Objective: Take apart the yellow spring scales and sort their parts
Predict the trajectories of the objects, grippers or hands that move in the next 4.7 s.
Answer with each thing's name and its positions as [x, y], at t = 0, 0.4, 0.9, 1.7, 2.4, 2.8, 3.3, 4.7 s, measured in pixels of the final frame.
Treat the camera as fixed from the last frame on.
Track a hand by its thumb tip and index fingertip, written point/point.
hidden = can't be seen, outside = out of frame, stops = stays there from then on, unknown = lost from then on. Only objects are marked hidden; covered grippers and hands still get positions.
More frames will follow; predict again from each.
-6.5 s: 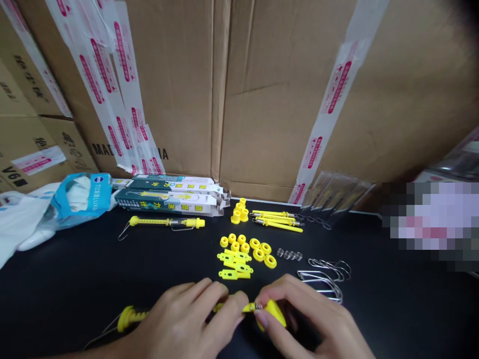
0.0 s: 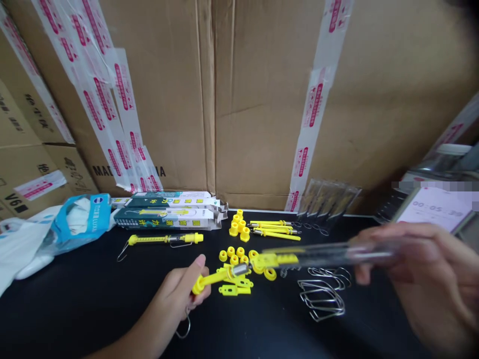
clear plastic scale tube: hidden [354, 228] [335, 224] [287, 217] [281, 219] [281, 221] [311, 208] [340, 226]
yellow scale rod with spring: [223, 274] [222, 270] [223, 277] [226, 286] [228, 288] [227, 288] [228, 287] [230, 291]
left hand: [210, 252]/[194, 297] [207, 249]/[195, 296] [211, 254]/[194, 298] [219, 257]/[198, 301] [215, 260]/[194, 304] [213, 258]/[193, 304] [214, 257]/[195, 306] [215, 260]/[197, 309]

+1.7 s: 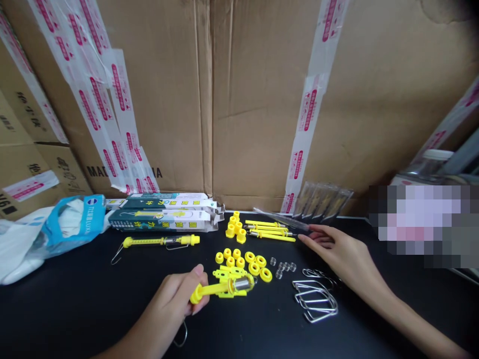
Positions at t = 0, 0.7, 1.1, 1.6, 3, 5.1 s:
clear plastic scale tube: [283, 219] [277, 221] [277, 223] [305, 210] [330, 228] hidden
yellow scale rod with spring: [222, 289] [224, 291] [223, 291] [224, 290] [226, 293] [227, 299]
left hand: [215, 260]/[193, 305] [211, 263]/[189, 307] [209, 261]/[189, 307] [211, 260]/[191, 309] [212, 263]/[193, 313] [211, 267]/[192, 316]
right hand: [302, 235]/[305, 231] [299, 231]/[292, 225] [304, 234]/[297, 228] [311, 233]/[310, 230] [306, 250]/[303, 243] unknown

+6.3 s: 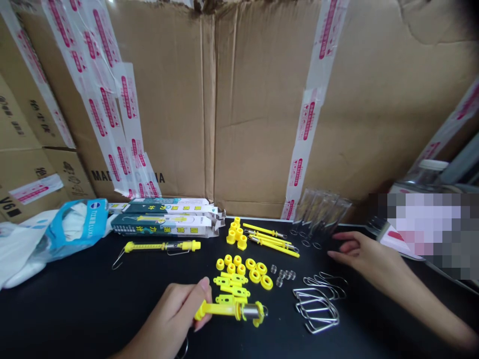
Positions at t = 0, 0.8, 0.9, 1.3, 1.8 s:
loose yellow scale rod: [279, 248] [264, 243] [263, 240] [264, 240] [269, 242]
loose yellow scale rod: [274, 241] [262, 237] stops
loose yellow scale rod: [260, 228] [256, 228] [254, 227] [249, 230] [248, 230]
right hand: [328, 249]/[332, 243] [281, 244]/[264, 231] [277, 242]/[262, 231] [271, 238]/[261, 233] [267, 243]/[262, 238]

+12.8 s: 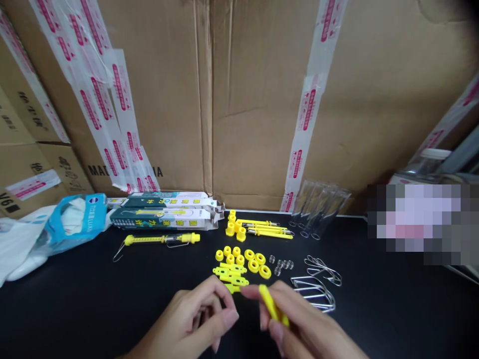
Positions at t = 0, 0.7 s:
yellow scale rod with spring: [272, 307] [265, 323]
left hand: [238, 311]/[231, 320] outside/[246, 355]

